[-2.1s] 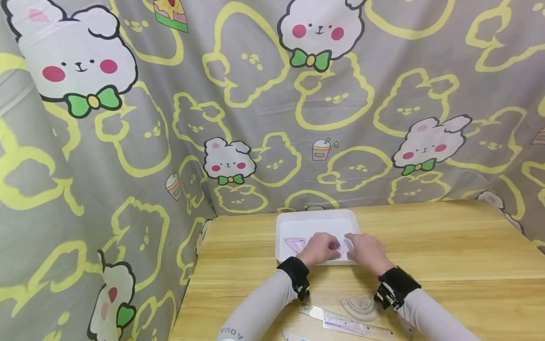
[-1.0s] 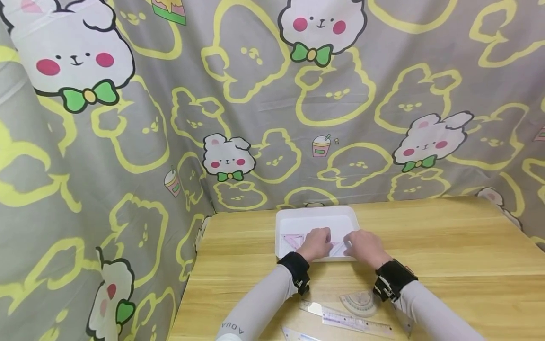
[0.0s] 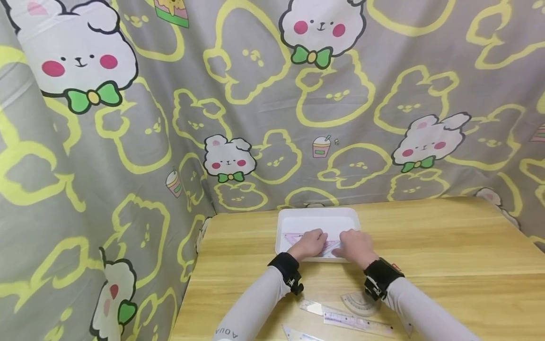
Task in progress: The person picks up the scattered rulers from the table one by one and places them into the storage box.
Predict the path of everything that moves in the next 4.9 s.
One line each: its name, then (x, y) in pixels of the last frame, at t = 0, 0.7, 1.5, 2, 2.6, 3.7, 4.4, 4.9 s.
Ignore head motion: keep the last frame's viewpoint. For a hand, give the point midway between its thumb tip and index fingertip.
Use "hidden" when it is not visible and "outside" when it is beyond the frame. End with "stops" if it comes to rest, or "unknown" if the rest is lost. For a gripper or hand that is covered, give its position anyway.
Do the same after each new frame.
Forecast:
clear set square: (295, 335) (295, 335) (295, 335) (300, 338) (298, 337) hidden (306, 284) (313, 251)
left hand: (331, 239) (317, 235) (305, 271) (305, 322) outside (307, 333) (314, 270) (318, 244)
right hand: (346, 251) (341, 241) (326, 277) (314, 315) outside outside (320, 293) (322, 251)

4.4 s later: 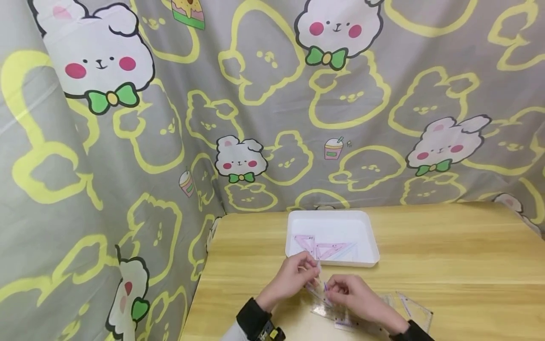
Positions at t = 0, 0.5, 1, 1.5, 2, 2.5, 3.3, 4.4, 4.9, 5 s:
clear set square: (317, 286) (324, 253) (324, 235) (327, 232) (329, 232) (324, 229) (321, 228) (324, 232) stops
left hand: (325, 273) (329, 247) (329, 235) (331, 231) (334, 232) (330, 226) (323, 228) (336, 228) (386, 259) (397, 269)
right hand: (331, 296) (333, 254) (336, 228) (344, 231) (347, 234) (339, 227) (332, 230) (350, 231) (384, 254) (394, 263)

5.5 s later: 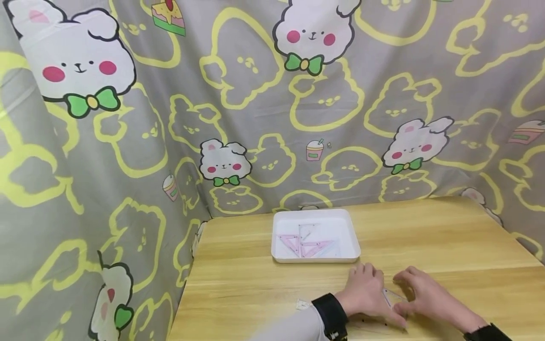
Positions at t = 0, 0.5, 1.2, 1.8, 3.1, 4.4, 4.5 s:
clear set square with dark markings: (394, 302) (399, 303) (396, 300) (390, 287) (330, 235) (322, 230) (321, 230)
left hand: (401, 303) (408, 317) (398, 304) (388, 286) (333, 237) (323, 234) (322, 233)
right hand: (399, 297) (401, 309) (398, 301) (394, 285) (339, 226) (333, 227) (331, 228)

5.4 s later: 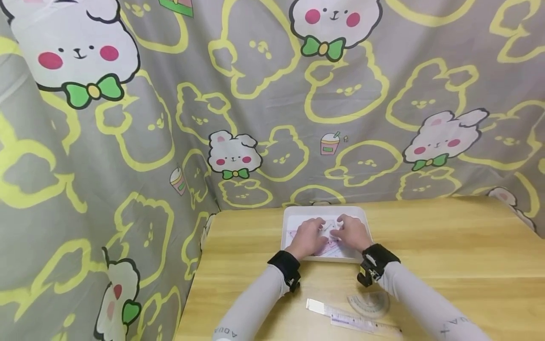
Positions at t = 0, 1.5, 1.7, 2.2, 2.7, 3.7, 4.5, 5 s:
clear straight ruler: (336, 312) (339, 319) (339, 321) (338, 314) (341, 279) (353, 234) (359, 227) (362, 227)
left hand: (332, 232) (332, 320) (329, 321) (325, 311) (325, 263) (351, 224) (360, 229) (359, 228)
right hand: (341, 228) (362, 328) (363, 331) (364, 322) (365, 288) (360, 240) (363, 240) (362, 236)

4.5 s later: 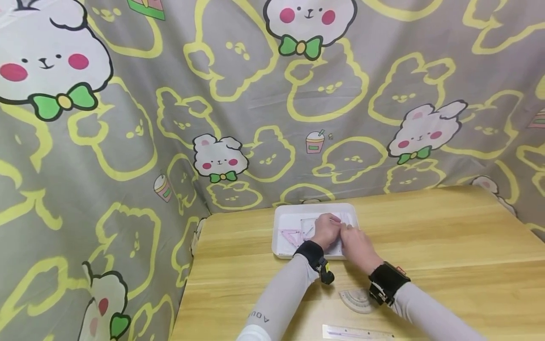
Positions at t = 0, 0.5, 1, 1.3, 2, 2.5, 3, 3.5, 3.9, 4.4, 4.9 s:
clear straight ruler: (346, 224) (348, 224) (348, 236) stops
straight ruler with purple print: (359, 333) (359, 333) (359, 333) (359, 333) (353, 339) (352, 340) (348, 340) (333, 291) (324, 247) (322, 225) (317, 214)
left hand: (349, 225) (348, 224) (353, 230) (348, 270) (338, 337) (336, 339) (335, 336) (317, 282) (313, 239) (315, 222) (307, 216)
right hand: (352, 236) (351, 233) (354, 238) (361, 280) (375, 338) (374, 339) (371, 338) (357, 300) (347, 257) (343, 232) (339, 218)

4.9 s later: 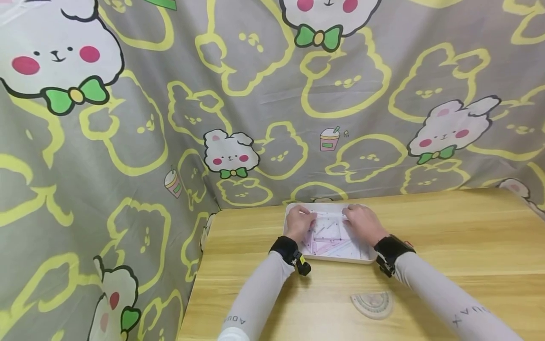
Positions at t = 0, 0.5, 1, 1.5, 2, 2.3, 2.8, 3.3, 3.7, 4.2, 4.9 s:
clear semicircular protractor: (371, 303) (371, 303) (371, 303) (371, 303) (371, 303) (371, 303) (371, 303) (372, 305) (372, 308) (372, 311) (360, 284)
left hand: (319, 216) (321, 214) (318, 217) (327, 224) (331, 229) (333, 231) (361, 277) (374, 314) (375, 315) (371, 310) (356, 275)
right hand: (352, 219) (355, 215) (356, 213) (354, 213) (352, 216) (355, 223) (371, 268) (383, 306) (380, 314) (382, 309) (372, 284)

